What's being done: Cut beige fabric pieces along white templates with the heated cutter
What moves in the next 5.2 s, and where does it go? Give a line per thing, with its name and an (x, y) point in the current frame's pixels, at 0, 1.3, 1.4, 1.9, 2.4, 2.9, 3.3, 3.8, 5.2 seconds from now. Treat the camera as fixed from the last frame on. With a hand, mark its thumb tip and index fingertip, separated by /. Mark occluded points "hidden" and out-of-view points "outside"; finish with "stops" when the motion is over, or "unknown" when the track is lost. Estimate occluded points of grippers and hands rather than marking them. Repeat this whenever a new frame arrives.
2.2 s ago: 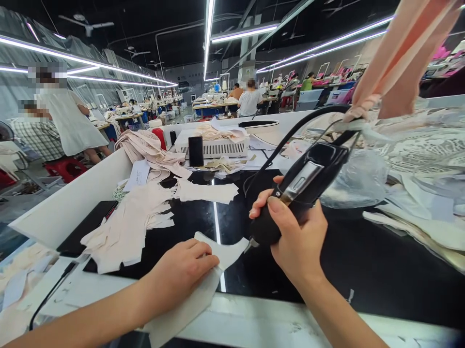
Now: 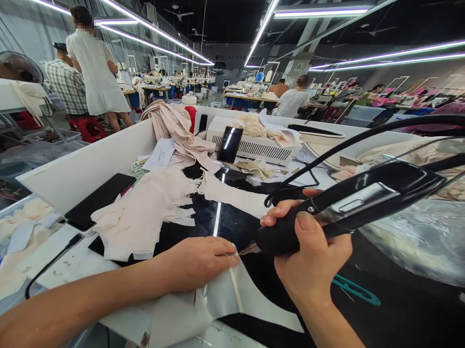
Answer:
black heated cutter: (341, 205) (358, 217) (359, 218) (380, 226) (357, 224) (354, 226) (360, 231) (424, 265) (382, 247)
beige fabric piece: (211, 298) (210, 296) (210, 297) (208, 301) (210, 296) (210, 298) (208, 298) (212, 282) (218, 278)
left hand: (224, 261)/(238, 261) (220, 260)/(235, 263) (220, 260)/(235, 263) (227, 269)/(234, 272) (227, 275)/(234, 280) (227, 276)/(238, 281) (223, 273)/(237, 281) (241, 290)/(244, 300) (248, 298)/(252, 294)
right hand: (290, 200)/(302, 194) (304, 212)/(315, 208) (299, 213)/(315, 207) (327, 221)/(338, 213) (319, 225)/(320, 211) (313, 227)/(322, 215) (323, 234)/(333, 221) (360, 260)/(370, 243) (332, 241)/(343, 229)

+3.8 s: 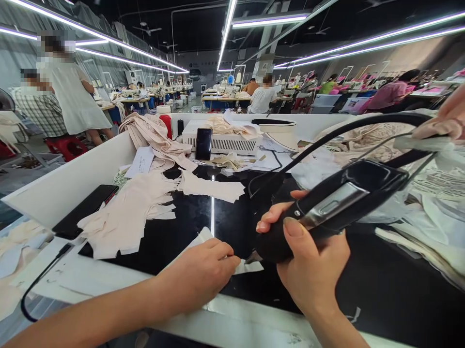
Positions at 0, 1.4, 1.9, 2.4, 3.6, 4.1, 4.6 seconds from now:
black heated cutter: (331, 208) (309, 203) (318, 189) (326, 174) stops
beige fabric piece: (200, 266) (206, 262) (205, 242) (203, 225) hidden (206, 187) (206, 187)
beige fabric piece: hidden hidden hidden hidden (143, 207) (144, 205) (172, 226)
left hand: (224, 267)/(228, 274) (231, 272)/(235, 269) (238, 246)/(229, 242) (211, 187)/(214, 185) (164, 176)/(159, 171) (152, 184)/(149, 183) (185, 209)/(182, 197)
right hand: (275, 208)/(291, 199) (263, 201)/(278, 194) unknown

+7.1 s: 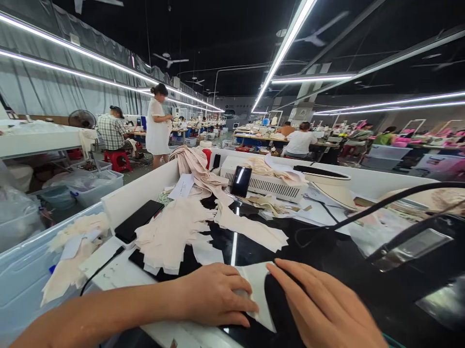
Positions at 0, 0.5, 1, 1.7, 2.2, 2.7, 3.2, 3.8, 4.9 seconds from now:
black heated cutter: (411, 256) (411, 256) (414, 277) (419, 317) (404, 308) (400, 310) (399, 308) (399, 307) (394, 302)
beige fabric piece: (236, 280) (237, 281) (237, 285) (229, 285) stops
left hand: (253, 333)/(253, 310) (253, 336)/(254, 313) (250, 338)/(253, 318) outside/(249, 343) (260, 340)/(254, 345) (264, 337)/(256, 334) (250, 324)/(261, 342) stops

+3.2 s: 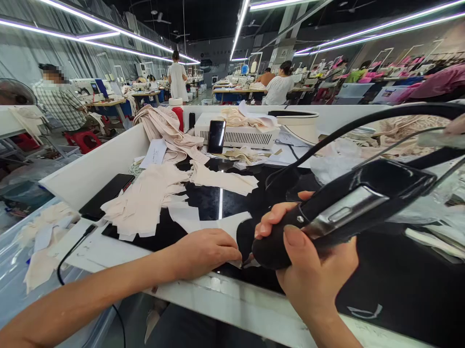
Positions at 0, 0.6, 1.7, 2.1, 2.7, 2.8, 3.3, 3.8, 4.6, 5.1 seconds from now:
black heated cutter: (340, 212) (340, 211) (337, 208) (335, 208) (347, 223) (342, 223) (334, 177) (320, 175) (330, 175) (326, 176)
beige fabric piece: (211, 229) (212, 229) (210, 229) (209, 228) (212, 234) (211, 239) (208, 242) stops
left hand: (228, 253)/(238, 262) (226, 255)/(238, 263) (226, 256)/(239, 264) (226, 256)/(239, 263) (212, 257)/(230, 265) (210, 259)/(228, 270) (237, 242)/(243, 242) (244, 241)/(247, 237) stops
right hand: (281, 216)/(297, 198) (282, 215)/(300, 197) (279, 209)/(299, 195) (276, 209)/(296, 195) (280, 225)/(301, 208) (284, 220)/(303, 204) (290, 173)/(304, 180) (277, 176)/(293, 180) (287, 174)/(300, 178) (285, 175)/(298, 181)

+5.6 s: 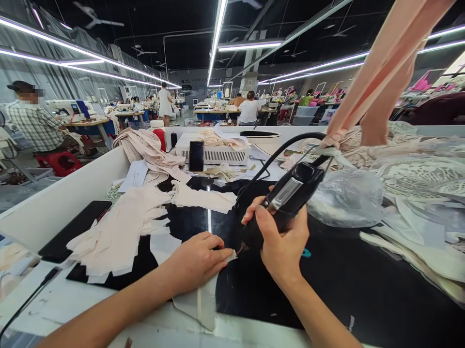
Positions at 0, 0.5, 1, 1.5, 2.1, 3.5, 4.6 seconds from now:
black heated cutter: (286, 198) (290, 202) (277, 196) (277, 194) (288, 197) (295, 212) (300, 227)
beige fabric piece: (190, 270) (192, 269) (193, 270) (194, 269) (194, 269) (201, 264) (195, 265)
left hand: (226, 260)/(232, 255) (219, 261)/(220, 265) (219, 262)/(222, 264) (220, 262)/(222, 264) (220, 261)/(222, 262) (204, 263)/(211, 269) (201, 270)/(206, 277)
right hand: (250, 200)/(267, 201) (253, 202)/(270, 206) (244, 197)/(259, 200) (244, 196)/(258, 198) (254, 197)/(266, 199) (251, 207)/(276, 206) (254, 221)/(277, 218)

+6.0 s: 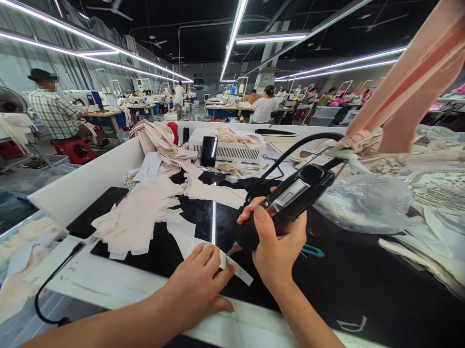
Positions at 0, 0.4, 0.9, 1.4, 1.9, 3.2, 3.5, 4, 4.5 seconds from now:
black heated cutter: (286, 200) (283, 202) (286, 205) (275, 197) (269, 193) (315, 211) (319, 215) (317, 215) (324, 211)
beige fabric piece: (206, 255) (205, 253) (206, 253) (208, 254) (208, 253) (216, 255) (213, 259) (214, 259) (210, 260)
left hand: (234, 314)/(233, 265) (228, 301)/(231, 263) (226, 311)/(226, 268) (227, 313)/(229, 269) (230, 313)/(229, 270) (230, 263)/(215, 253) (219, 246)/(215, 249) (211, 249)/(219, 250) (209, 249)/(218, 248)
right hand: (248, 200)/(269, 202) (245, 203)/(262, 207) (247, 202)/(268, 206) (241, 197)/(258, 203) (236, 193)/(253, 197) (266, 205)/(285, 196) (270, 207)/(291, 200) (272, 207)/(290, 201) (279, 208)/(296, 201)

